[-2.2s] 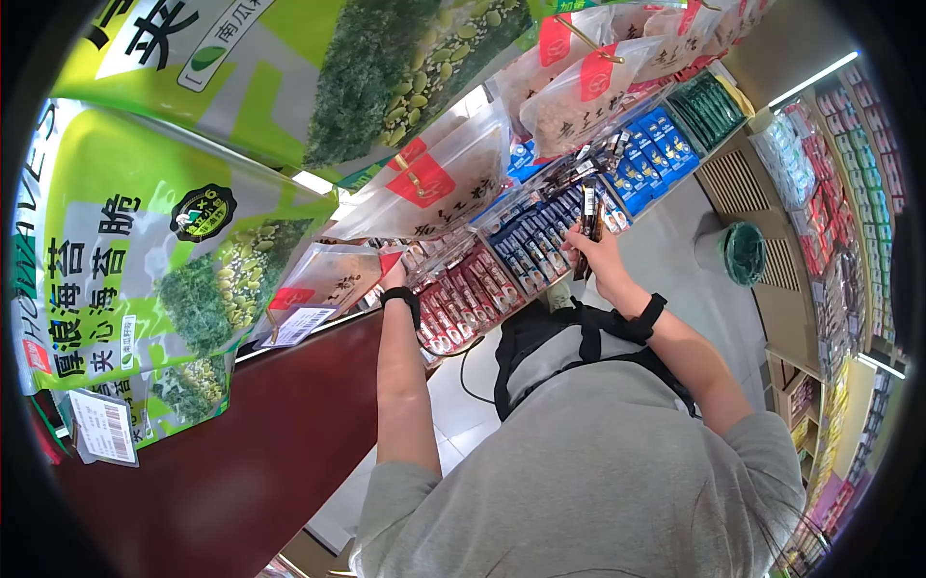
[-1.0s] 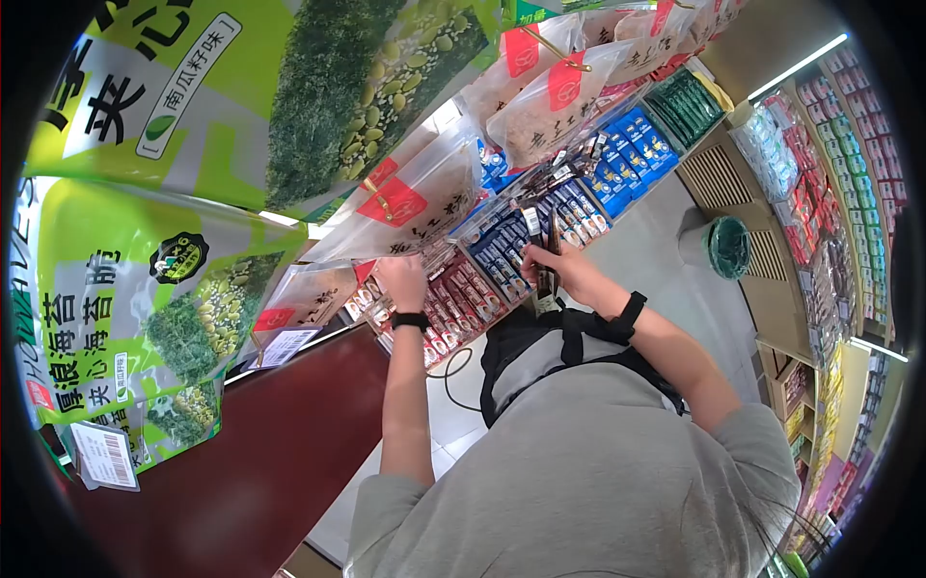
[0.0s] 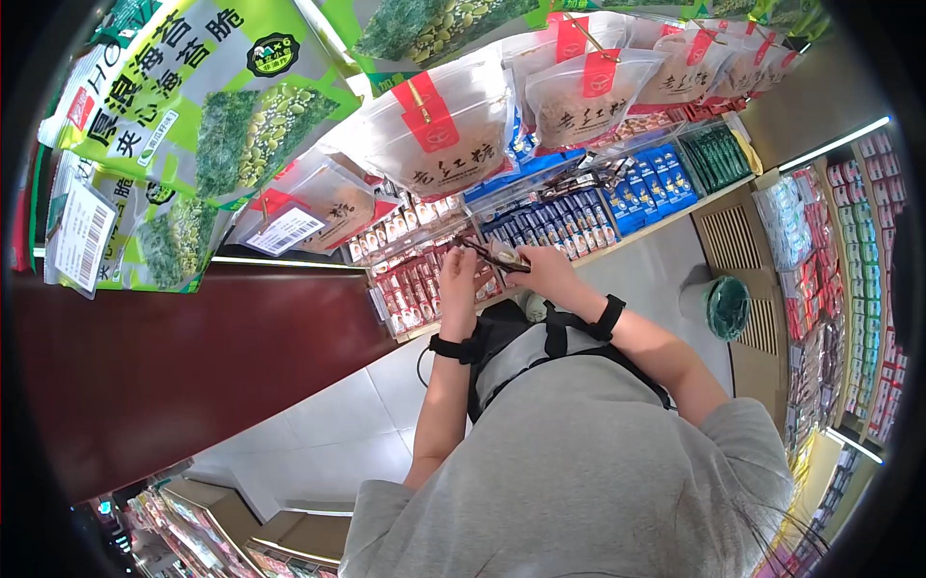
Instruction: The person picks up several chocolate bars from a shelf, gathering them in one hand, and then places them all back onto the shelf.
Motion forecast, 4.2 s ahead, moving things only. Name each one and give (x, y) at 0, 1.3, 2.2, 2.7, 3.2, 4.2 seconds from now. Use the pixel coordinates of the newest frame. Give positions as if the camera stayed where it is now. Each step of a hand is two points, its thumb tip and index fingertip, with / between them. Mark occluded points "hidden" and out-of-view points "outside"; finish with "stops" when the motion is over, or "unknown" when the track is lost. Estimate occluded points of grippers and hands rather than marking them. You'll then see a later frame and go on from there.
small bunch of brown chocolate bars: (503, 257) (538, 257) (552, 251) (553, 254) (532, 247) (527, 254)
brown chocolate bar: (475, 249) (381, 240) hidden hidden hidden hidden
left hand: (472, 250)/(478, 251) (370, 224)/(377, 230) (403, 207)/(395, 212) (414, 210)/(392, 200) (511, 244)/(527, 255) (522, 268)/(525, 278)
right hand: (515, 277)/(513, 263) (526, 264)/(525, 267) (537, 251)/(535, 253) (563, 221)/(537, 233) (544, 214)/(505, 214) (535, 215)/(505, 219)

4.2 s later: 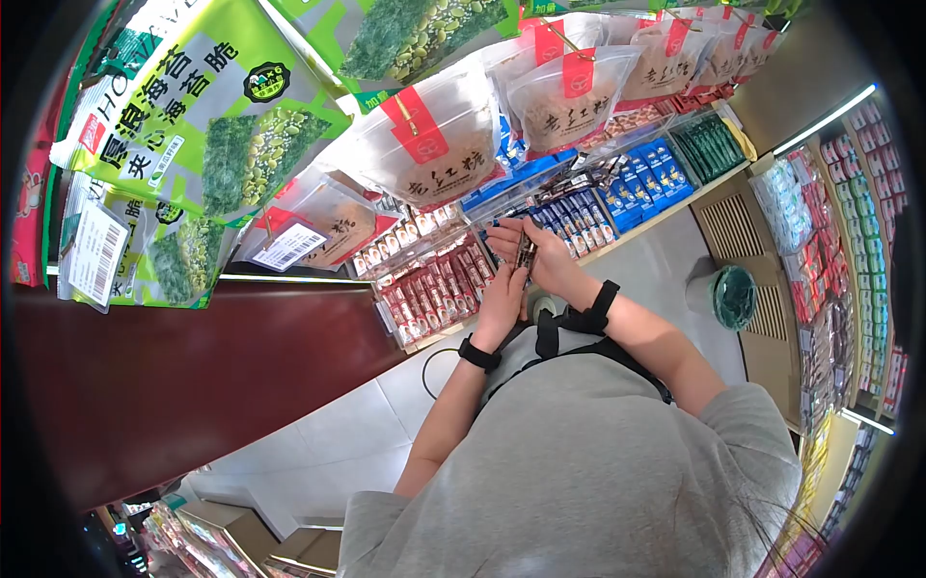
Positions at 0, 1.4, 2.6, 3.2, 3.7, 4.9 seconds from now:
small bunch of brown chocolate bars: (524, 256) (472, 267) hidden hidden hidden hidden
large bunch of dark chocolate bars: (583, 173) (583, 173) (583, 173) (583, 173) (583, 173) (603, 163)
left hand: (520, 269)/(524, 279) (454, 274)/(451, 267) (369, 228)/(376, 231) (378, 231)/(381, 236) (401, 223)/(396, 228) (411, 226)/(398, 234)
right hand: (528, 217)/(500, 223) (502, 250)/(497, 252) (541, 246)/(536, 245) (541, 243)/(536, 245) (547, 235)/(543, 237) (565, 167)/(600, 178)

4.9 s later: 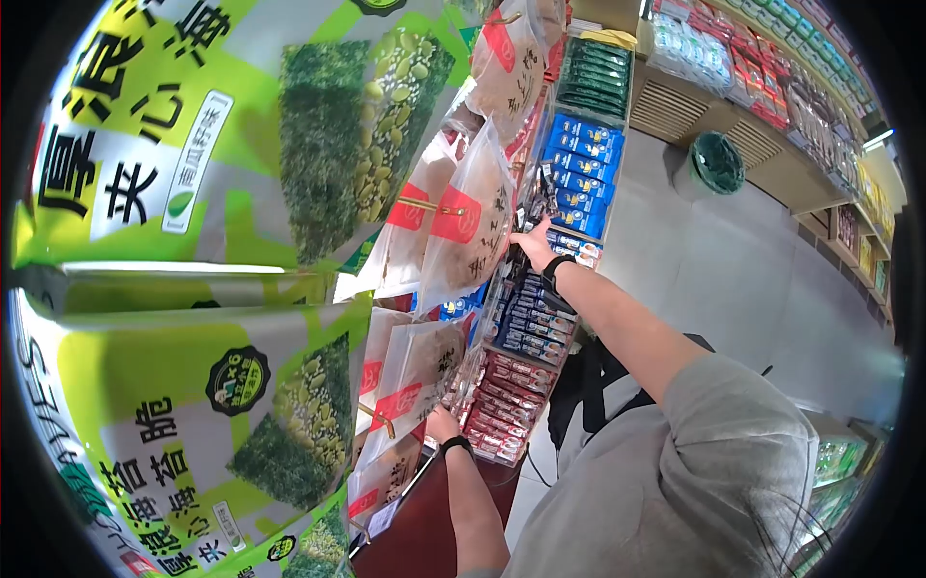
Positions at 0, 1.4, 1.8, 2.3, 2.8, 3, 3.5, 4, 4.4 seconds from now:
large bunch of dark chocolate bars: (535, 202) (576, 224) (620, 262) (625, 286) (591, 283) (588, 290) (576, 219) (577, 218) (591, 227)
brown and white chocolate bar: hidden (552, 189) (567, 177) (567, 177) (567, 177) (567, 177) (563, 169) (556, 175) (568, 181)
left hand: (439, 398)/(434, 407) (471, 413)/(453, 410) (548, 289)/(541, 282) (561, 271)/(561, 263) (562, 280)/(576, 276) (543, 284)/(563, 277) (560, 312)/(562, 302) (529, 364)/(537, 357) (551, 353)/(554, 346)
right hand: (510, 236)/(543, 212) (566, 224)/(569, 227) (601, 266)/(601, 263) (616, 305)/(608, 297) (565, 278)/(562, 275) (559, 282)/(556, 276) (556, 207)/(559, 204) (559, 210)/(564, 204) (570, 215)/(575, 210)

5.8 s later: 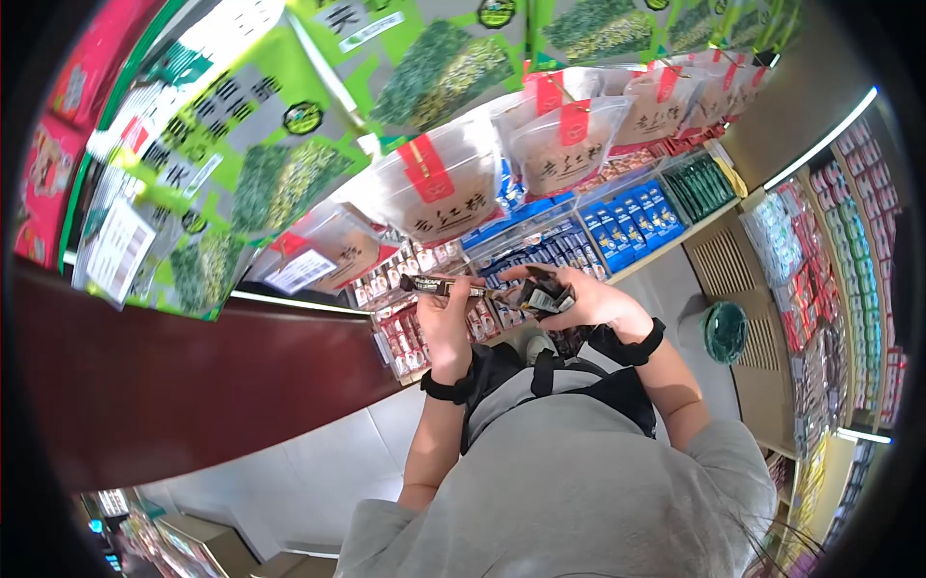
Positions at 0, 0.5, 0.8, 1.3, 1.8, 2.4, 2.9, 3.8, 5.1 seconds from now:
large bunch of dark chocolate bars: (547, 299) (507, 339) (501, 350) (498, 344) (496, 345) (498, 333) (527, 317) (531, 309) (537, 301)
brown and white chocolate bar: (441, 286) (419, 341) (425, 341) (438, 344) (429, 337) (425, 308) hidden hidden hidden
left hand: (464, 279)/(463, 277) (411, 325)/(432, 322) (453, 331)/(452, 327) (409, 326)/(435, 327) (410, 318)/(421, 319) (426, 308)/(432, 311) (363, 271)/(364, 270) (380, 268)/(380, 275) (397, 259)/(398, 269)
right hand: (544, 328)/(512, 281) (519, 358)/(481, 334) (514, 364)/(476, 339) (512, 365)/(486, 338) (511, 366)/(486, 343) (511, 351)/(486, 322) (531, 334)/(518, 306) (534, 326)/(526, 302) (534, 317)/(531, 293)

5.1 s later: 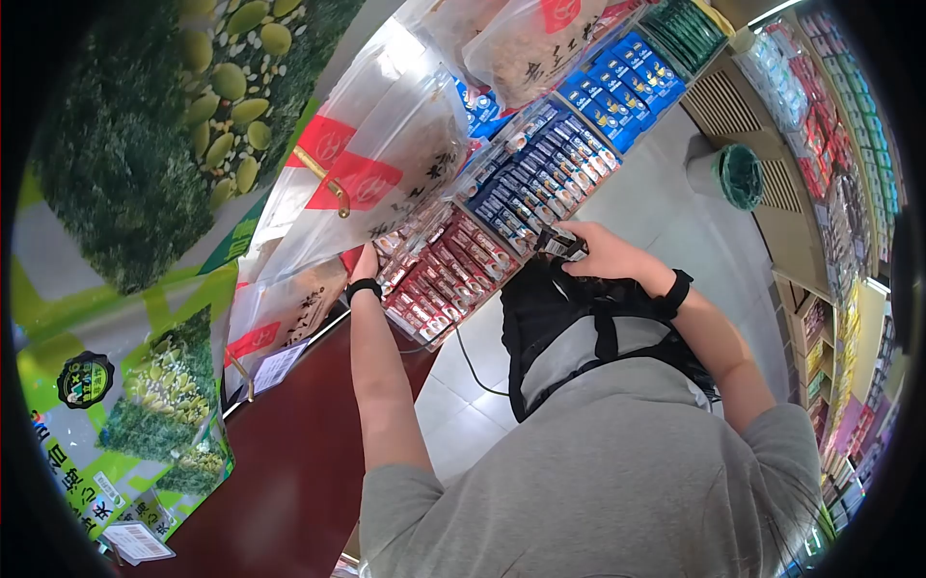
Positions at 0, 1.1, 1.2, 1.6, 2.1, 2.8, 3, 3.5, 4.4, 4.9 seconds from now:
large bunch of dark chocolate bars: (563, 244) (551, 254) (545, 253) (543, 255) (561, 254) (579, 242) (565, 248) (557, 259) (553, 222) (562, 219)
brown and white chocolate bar: hidden hidden hidden hidden hidden (529, 282) (525, 286) (473, 304) hidden hidden
left hand: (369, 234)/(375, 240) (524, 291)/(520, 276) (517, 297)/(516, 286) (520, 313)/(524, 306) (540, 328)/(543, 316) (531, 323)/(503, 300) (538, 317)/(519, 297) (454, 335)/(444, 319) (337, 279)/(326, 275) (337, 264)/(331, 262)
right hand: (567, 269)/(550, 233) (526, 259)/(523, 238) (521, 267)/(520, 239) (523, 284)/(522, 252) (537, 274)/(534, 246) (544, 247)/(539, 221) (534, 268)/(529, 240) (528, 285)/(521, 255) (538, 245)/(536, 213) (542, 240)/(544, 207)

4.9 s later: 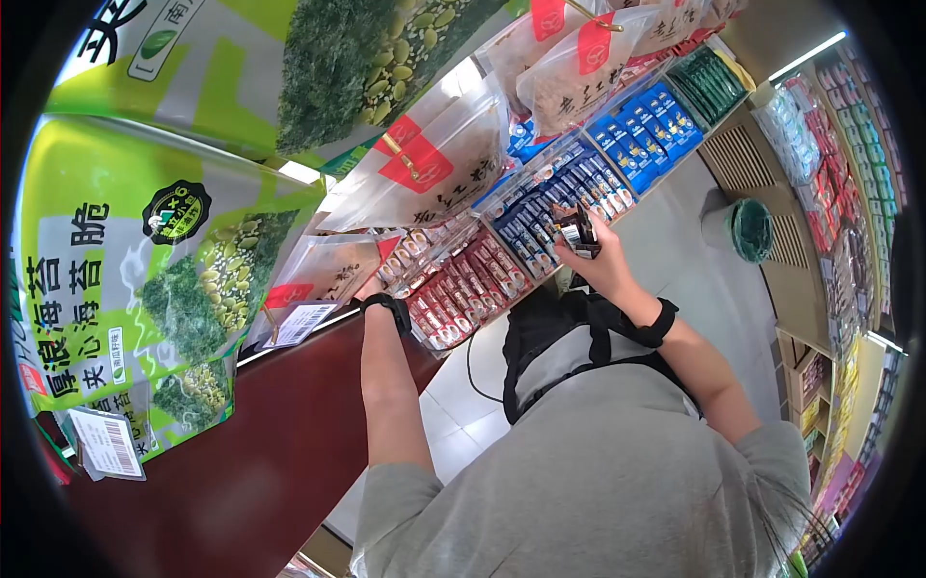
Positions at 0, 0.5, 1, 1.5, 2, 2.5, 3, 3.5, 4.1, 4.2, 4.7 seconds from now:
large bunch of dark chocolate bars: (577, 233) (570, 232) (570, 230) (562, 233) (536, 262) (542, 268) (552, 265) (537, 270) (520, 274) (512, 292) (536, 257)
brown and white chocolate bar: hidden hidden hidden hidden (521, 281) (511, 300) (526, 298) (520, 314) (474, 299) (469, 310) hidden
left hand: (362, 262)/(356, 260) (363, 262)/(359, 259) (370, 265)/(369, 261) (401, 261)/(381, 261) (513, 297)/(500, 271) (519, 315)/(505, 308) (526, 315)/(526, 317) (513, 332)/(517, 341) (462, 315)/(479, 308) (468, 308)/(480, 298) (362, 285)/(368, 285)
right hand: (559, 249)/(563, 221) (549, 251)/(554, 224) (548, 248)/(552, 224) (544, 251)/(546, 229) (520, 269)/(511, 252) (518, 274)/(513, 265) (529, 274)/(527, 264) (531, 299)/(526, 281) (515, 296)/(515, 274) (510, 308)/(508, 282) (535, 271)/(532, 243)

